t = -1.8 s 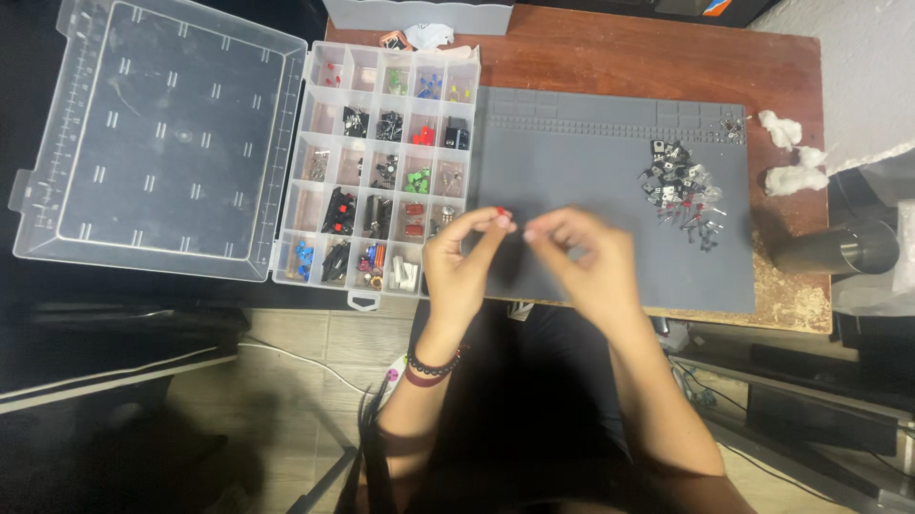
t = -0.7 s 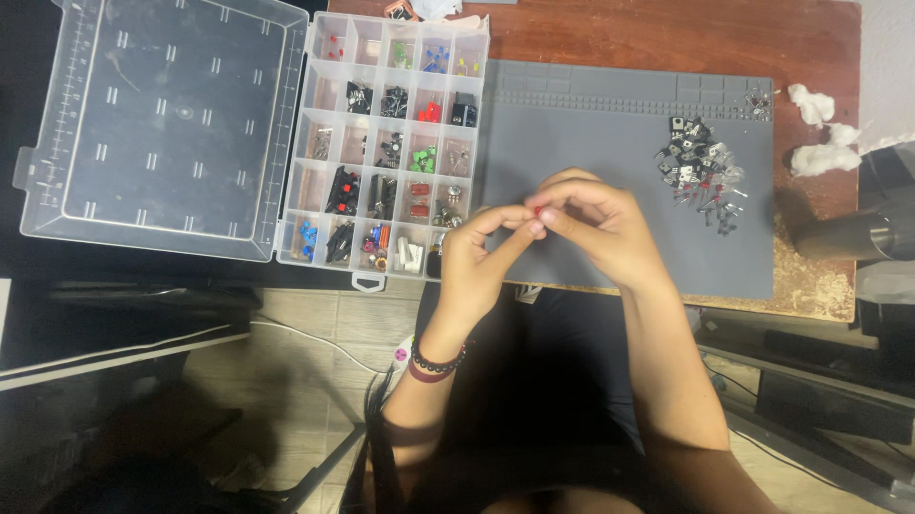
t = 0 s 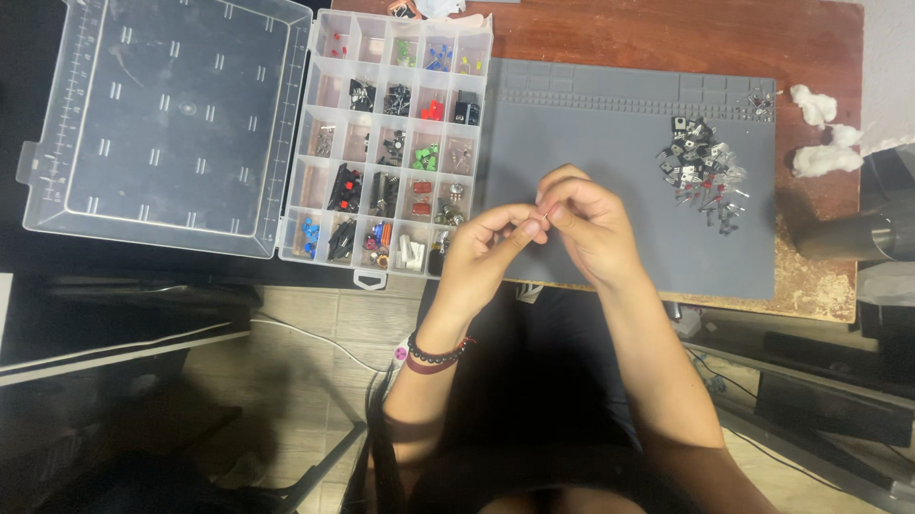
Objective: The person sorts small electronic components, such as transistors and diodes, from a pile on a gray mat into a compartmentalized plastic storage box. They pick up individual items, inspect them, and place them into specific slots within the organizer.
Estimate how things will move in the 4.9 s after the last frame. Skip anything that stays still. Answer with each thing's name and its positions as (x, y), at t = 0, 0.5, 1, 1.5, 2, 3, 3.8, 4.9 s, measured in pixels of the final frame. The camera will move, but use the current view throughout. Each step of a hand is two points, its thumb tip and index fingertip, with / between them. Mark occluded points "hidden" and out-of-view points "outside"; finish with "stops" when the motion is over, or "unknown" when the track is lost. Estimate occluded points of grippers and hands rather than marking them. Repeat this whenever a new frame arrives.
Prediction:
red LED: (545, 216) (567, 193) (542, 211) (546, 177) (500, 207) (356, 20) hidden hidden
left hand: (544, 221)/(551, 216) (537, 223)/(544, 205) (542, 219)/(546, 216) (513, 222)/(520, 224) (497, 219)/(501, 213) (444, 223)/(452, 225) (466, 216)/(474, 219) (602, 234)/(609, 233)
right hand: (547, 205)/(540, 213) (576, 178)/(576, 184) (538, 203)/(538, 206) (555, 165)/(553, 168) (505, 197)/(504, 196) (363, 22)/(356, 20) (498, 70)/(505, 71) (683, 209)/(701, 197)

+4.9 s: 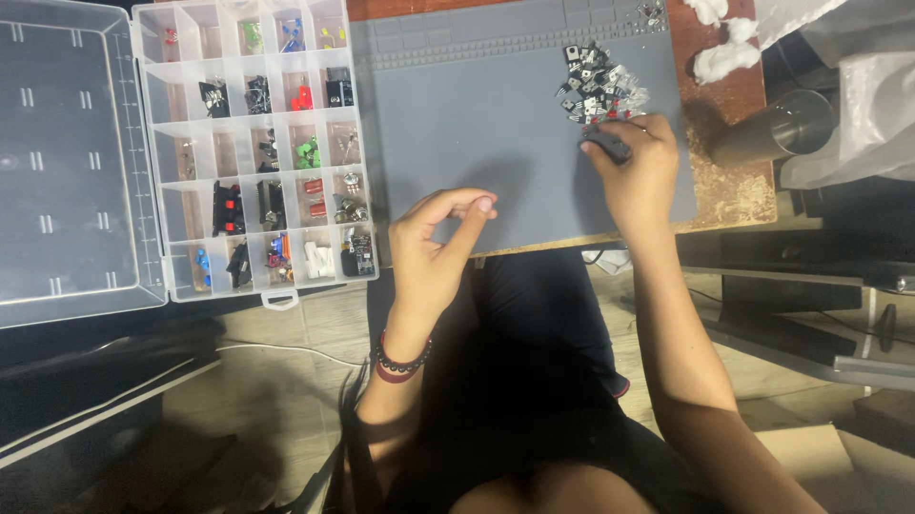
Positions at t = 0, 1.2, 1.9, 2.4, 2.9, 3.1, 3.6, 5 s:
red LED: hidden (615, 118) (465, 197) (442, 202) (417, 181) (420, 172) (420, 184) (201, 50)
left hand: (488, 201)/(494, 198) (485, 201)/(490, 196) (459, 201)/(462, 191) (442, 205)/(438, 194) (420, 186)/(418, 172) (425, 181)/(424, 166) (423, 188)/(418, 169) (295, 205)/(296, 198)
right hand: (590, 145)/(604, 129) (623, 134)/(621, 135) (468, 199)/(467, 204) (449, 204)/(441, 216) (444, 198)/(441, 196) (451, 175)/(444, 167) (423, 184)/(414, 183) (204, 52)/(205, 53)

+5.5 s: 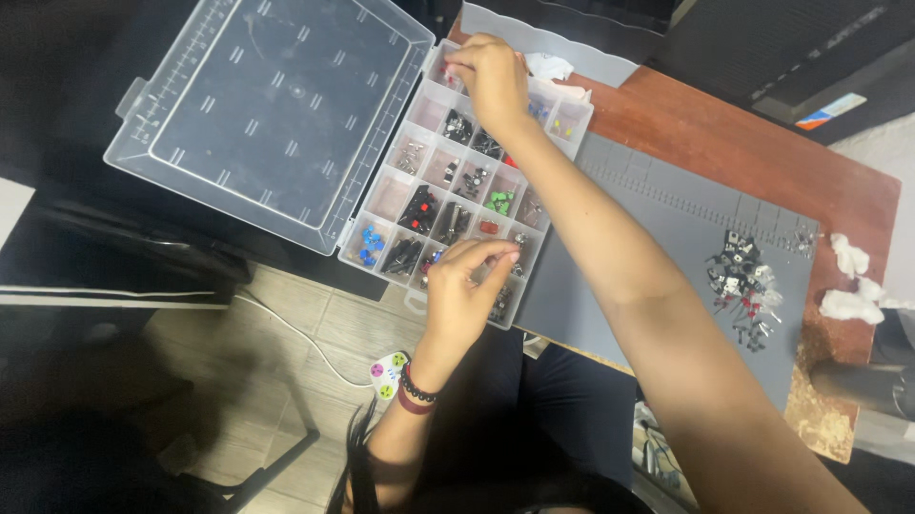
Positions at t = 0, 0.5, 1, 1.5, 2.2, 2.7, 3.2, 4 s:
red LED: hidden hidden hidden hidden (682, 290) (634, 287) (631, 292) (661, 304)
left hand: (511, 257)/(517, 252) (564, 271)/(565, 266) (636, 297)/(640, 291) (633, 295)/(640, 291) (650, 301)/(652, 276) (638, 290)/(641, 282) (629, 285)/(634, 287) (654, 303)/(664, 297)
right hand: (448, 70)/(446, 75) (590, 135)/(585, 134) (758, 326)/(772, 316) (740, 313)/(755, 299) (686, 290)/(696, 290) (629, 290)/(631, 285) (637, 296)/(635, 294) (670, 302)/(664, 309)

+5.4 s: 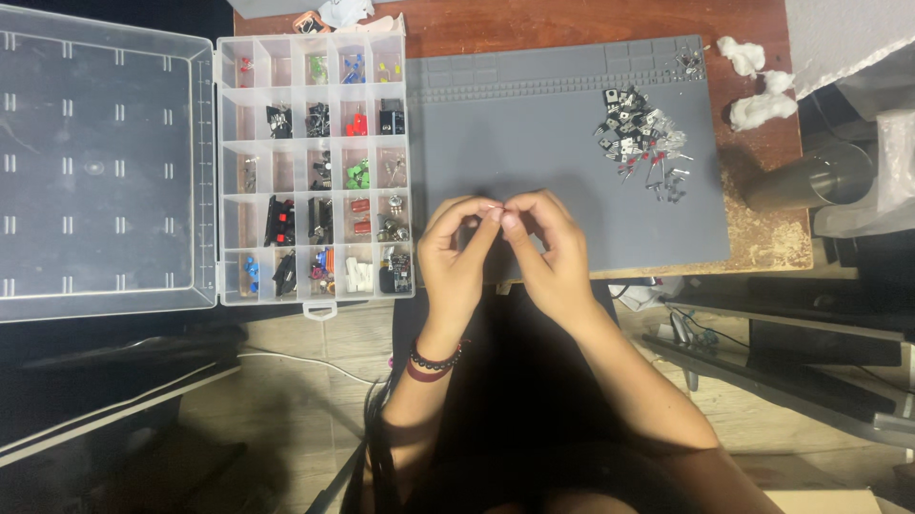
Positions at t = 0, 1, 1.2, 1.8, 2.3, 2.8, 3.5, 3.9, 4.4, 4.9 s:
red LED: (502, 208) (481, 210) (464, 211) (374, 233) (311, 119) (249, 57) hidden hidden hidden hidden
left hand: (502, 211)/(499, 202) (474, 213)/(482, 206) (461, 215)/(461, 211) (363, 227)/(363, 225) (299, 243)/(299, 243) (305, 248)/(303, 245) (405, 221)/(404, 217) (509, 207)/(507, 204) (515, 208)/(515, 209) (509, 212)/(508, 213)
right hand: (507, 210)/(500, 215) (494, 208)/(480, 227) (473, 210)/(467, 233) (382, 228)/(382, 243) (310, 118)/(314, 117) (252, 60)/(250, 56) (557, 113)/(560, 106) (701, 188)/(703, 171) (653, 176)/(666, 154) (653, 173)/(656, 153)

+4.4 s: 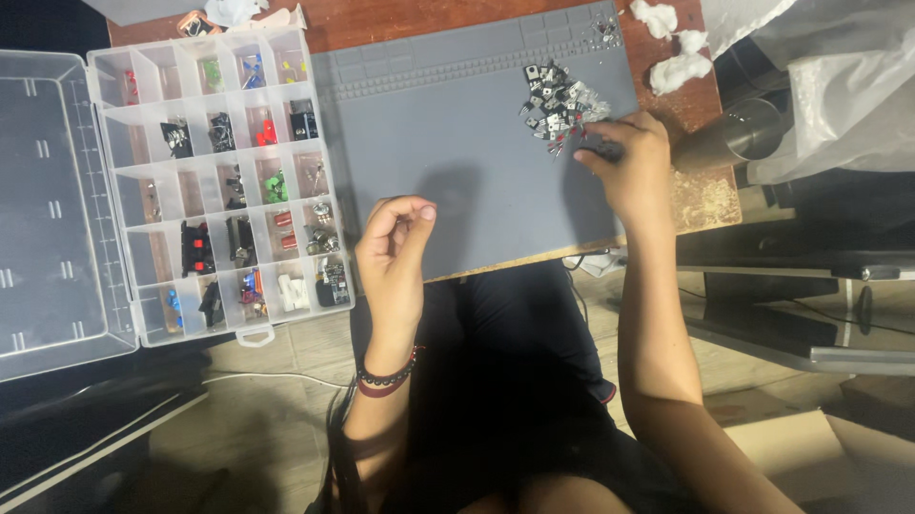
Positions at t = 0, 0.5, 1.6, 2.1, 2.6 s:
red LED: hidden (574, 131) (394, 215) (386, 218) (383, 221)
left hand: (431, 206)/(431, 207) (426, 211)/(426, 212) (392, 220)/(383, 206) (380, 224)/(374, 212) (362, 221)/(378, 215)
right hand: (578, 151)/(588, 127) (580, 147)/(579, 127) (392, 213)/(399, 213) (392, 210)/(398, 220) (395, 211)/(399, 221)

